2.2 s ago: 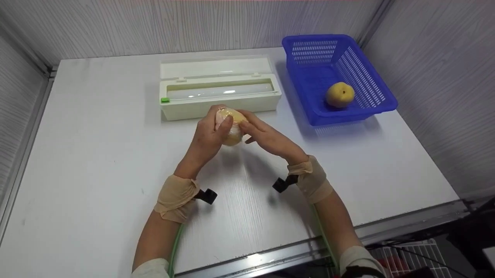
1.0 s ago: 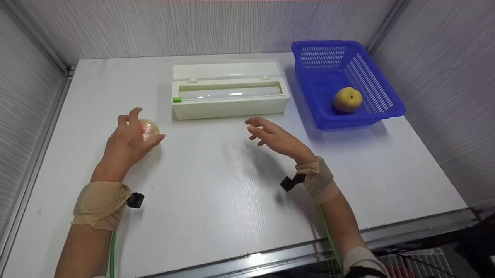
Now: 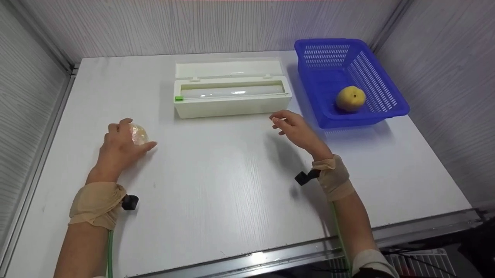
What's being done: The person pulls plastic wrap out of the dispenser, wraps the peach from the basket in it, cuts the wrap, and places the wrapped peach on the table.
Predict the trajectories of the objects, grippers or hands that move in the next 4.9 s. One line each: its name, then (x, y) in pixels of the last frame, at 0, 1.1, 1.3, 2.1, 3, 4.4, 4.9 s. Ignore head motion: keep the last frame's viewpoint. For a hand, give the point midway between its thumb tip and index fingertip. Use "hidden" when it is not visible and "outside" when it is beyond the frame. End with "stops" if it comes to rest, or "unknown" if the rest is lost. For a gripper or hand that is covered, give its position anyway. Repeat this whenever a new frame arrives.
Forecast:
left hand: (140, 128) (194, 88) (197, 91) (189, 83) (199, 90) (191, 73) (190, 68)
right hand: (268, 115) (278, 84) (277, 84) (278, 80) (272, 88) (251, 87) (268, 83)

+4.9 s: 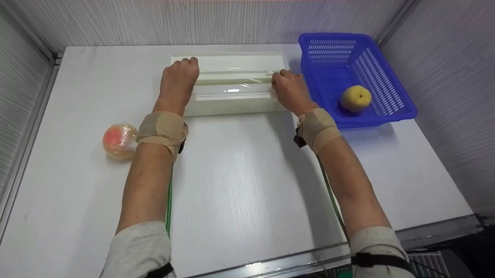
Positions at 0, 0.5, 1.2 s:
right hand: (270, 80) (275, 66) unknown

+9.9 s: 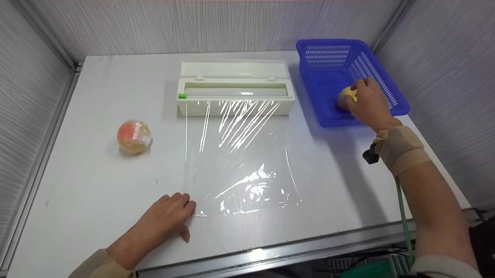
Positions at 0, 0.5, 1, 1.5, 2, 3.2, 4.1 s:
yellow peach: (350, 98) (350, 97) (349, 97) (349, 100) (348, 102) (346, 83) (271, 149)
right hand: (345, 90) (348, 91) (344, 90) (347, 85) (339, 93) (345, 73) (273, 139)

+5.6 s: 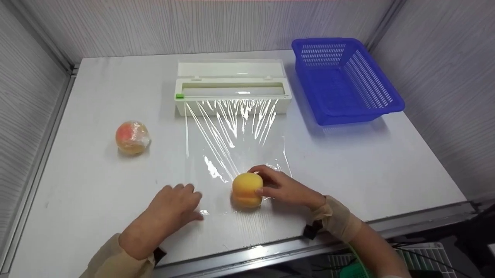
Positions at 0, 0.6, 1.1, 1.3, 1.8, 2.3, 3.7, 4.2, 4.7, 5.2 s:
yellow peach: (247, 190) (249, 188) (250, 189) (250, 187) (249, 185) (249, 183) (247, 169) (247, 165) (246, 164) (244, 160)
clear plastic wrap sheet: (235, 154) (235, 154) (237, 151) (237, 150) (236, 150) (236, 149) (236, 139) (236, 138) stops
left hand: (204, 204) (250, 189) (255, 186) (255, 185) (251, 184) (255, 191) (253, 162) (252, 154) (252, 152) (248, 155)
right hand: (247, 180) (248, 173) (267, 200) (267, 205) (267, 193) (268, 186) (274, 172) (260, 182) (250, 172) (251, 164)

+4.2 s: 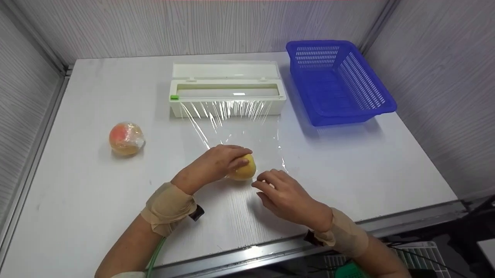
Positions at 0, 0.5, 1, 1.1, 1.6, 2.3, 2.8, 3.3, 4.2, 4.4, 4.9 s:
yellow peach: (241, 165) (240, 164) (239, 160) (238, 160) (237, 157) (241, 152) (238, 145) (236, 141) (234, 134) (234, 133) (233, 127)
clear plastic wrap sheet: (230, 138) (231, 136) (229, 135) (229, 134) (232, 128) (230, 129) (229, 124) (230, 119) (244, 117) stops
left hand: (247, 155) (246, 153) (242, 155) (242, 151) (239, 137) (238, 153) (235, 137) (237, 137) (237, 130) (236, 126) (232, 124)
right hand: (254, 183) (244, 173) (246, 164) (245, 162) (241, 157) (239, 145) (235, 139) (245, 133) (241, 138) (241, 136) (245, 134)

